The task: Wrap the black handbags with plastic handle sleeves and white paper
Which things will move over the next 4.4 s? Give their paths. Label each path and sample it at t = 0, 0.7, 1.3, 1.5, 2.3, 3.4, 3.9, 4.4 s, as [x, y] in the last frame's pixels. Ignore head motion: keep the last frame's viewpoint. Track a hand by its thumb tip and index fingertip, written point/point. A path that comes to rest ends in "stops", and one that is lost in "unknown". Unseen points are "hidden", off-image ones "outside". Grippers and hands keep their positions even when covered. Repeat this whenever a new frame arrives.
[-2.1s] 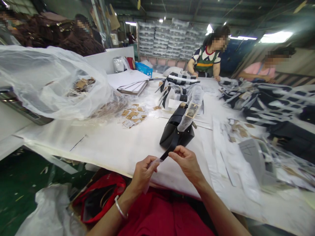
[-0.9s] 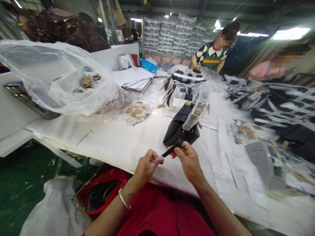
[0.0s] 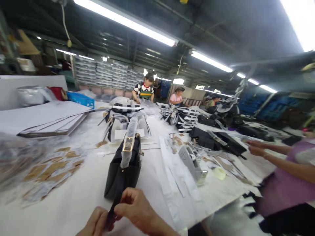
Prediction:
right hand: [110, 212]/[119, 206] [112, 209]/[120, 208] [114, 208]/[121, 212] [110, 217]/[115, 218] [101, 234]/[106, 229] [111, 210]/[112, 210] [110, 212]/[112, 212] [107, 213]/[112, 217]

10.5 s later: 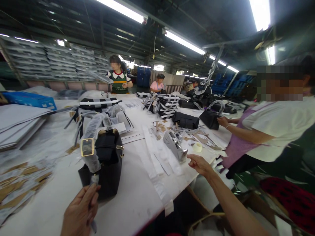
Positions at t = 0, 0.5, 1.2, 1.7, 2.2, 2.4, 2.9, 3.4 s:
black handbag: [103, 164] [97, 167] [91, 170] [89, 172] [83, 174] [85, 173] [87, 173] [88, 170]
clear plastic strap sleeve: [94, 193] [92, 194] [88, 204] [92, 217] [87, 218] [86, 208] [89, 198] [94, 192]
left hand: [98, 185]/[97, 188] [95, 184]/[98, 193] [91, 191]/[93, 200] [87, 203]/[97, 204] [89, 198]/[93, 209] [87, 197]/[90, 210] [90, 199]/[83, 184] [96, 198]/[85, 183]
right hand: [187, 154]/[190, 158] [167, 164]/[169, 166] [93, 187]/[105, 188] [94, 192]/[103, 196] [98, 191]/[88, 196] [90, 198]/[85, 200] [94, 194]/[94, 181] [89, 196]/[86, 193]

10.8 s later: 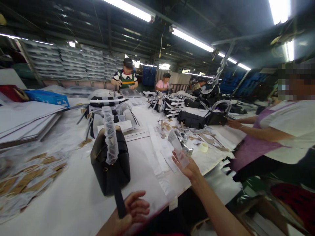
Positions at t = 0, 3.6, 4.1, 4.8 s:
black handbag: [111, 161] [111, 163] [108, 163] [100, 164]
clear plastic strap sleeve: [179, 152] [116, 204] [105, 212] [85, 224]
right hand: [180, 150]/[178, 153] [117, 198]/[121, 204] [112, 196]/[116, 186] [104, 190]/[114, 188]

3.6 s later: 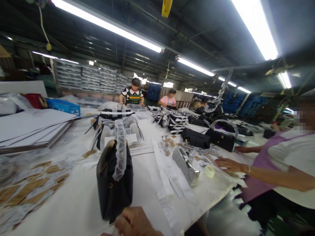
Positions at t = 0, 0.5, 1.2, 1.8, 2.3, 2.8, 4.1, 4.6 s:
black handbag: [115, 178] [113, 179] [109, 178] [106, 182] [109, 179] [112, 178] [113, 171] [114, 173]
clear plastic strap sleeve: [116, 231] outside outside outside outside outside [114, 192] [114, 191]
right hand: [118, 223]/[122, 231] [113, 219]/[118, 207] [111, 208]/[119, 208] [108, 205]/[116, 204] [106, 216]/[112, 219] [106, 219]/[114, 224] [112, 185]/[119, 191] [116, 192]/[119, 191]

